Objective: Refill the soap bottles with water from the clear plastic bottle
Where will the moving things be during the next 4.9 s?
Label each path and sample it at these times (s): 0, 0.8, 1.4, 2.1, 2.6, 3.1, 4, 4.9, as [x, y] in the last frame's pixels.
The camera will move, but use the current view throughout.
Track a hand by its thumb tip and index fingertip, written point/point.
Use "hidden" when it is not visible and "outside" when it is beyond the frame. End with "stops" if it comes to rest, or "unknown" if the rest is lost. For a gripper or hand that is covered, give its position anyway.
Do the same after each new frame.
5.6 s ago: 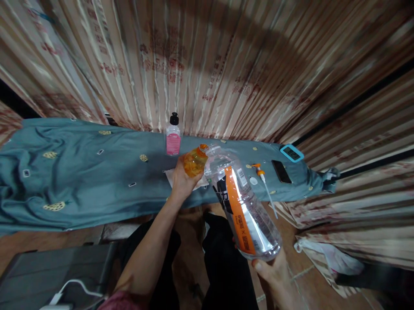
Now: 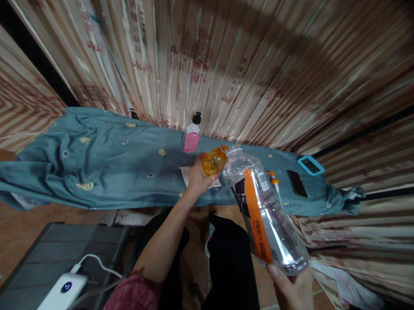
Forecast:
large clear plastic bottle with orange label: [264, 211] [263, 211] [264, 211] [264, 212] [264, 212] [264, 212] [255, 212] [258, 214]
right hand: [264, 257]/[279, 231] [262, 256]/[280, 232] [262, 257]/[280, 233] [263, 256]/[282, 232] [261, 257]/[281, 232] [261, 256]/[279, 231] [256, 257]/[269, 231] [261, 257]/[274, 234]

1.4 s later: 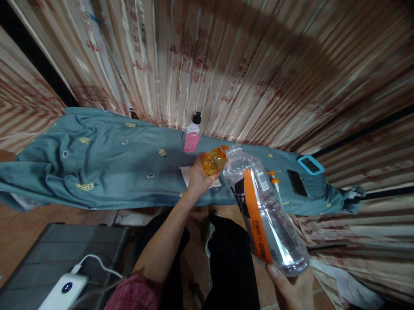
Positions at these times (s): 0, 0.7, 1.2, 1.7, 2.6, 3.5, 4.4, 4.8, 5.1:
large clear plastic bottle with orange label: [264, 211] [264, 212] [264, 211] [264, 212] [255, 212] [259, 213] stops
right hand: [263, 257]/[280, 233] [264, 255]/[282, 231] [261, 256]/[281, 231] [262, 256]/[279, 230] [256, 256]/[269, 231] [262, 256]/[275, 233] [262, 258]/[276, 234] [261, 255]/[277, 233] [262, 254]/[279, 232]

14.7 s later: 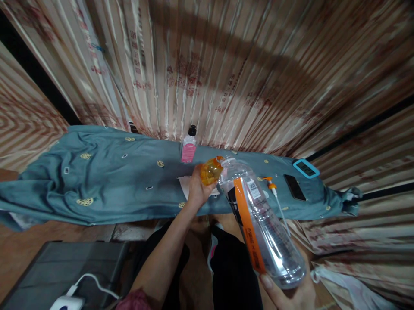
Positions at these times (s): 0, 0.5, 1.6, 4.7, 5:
right hand: [264, 261]/[280, 241] [265, 261]/[281, 241] [261, 262]/[282, 243] [255, 264]/[275, 241] [254, 263]/[278, 242]

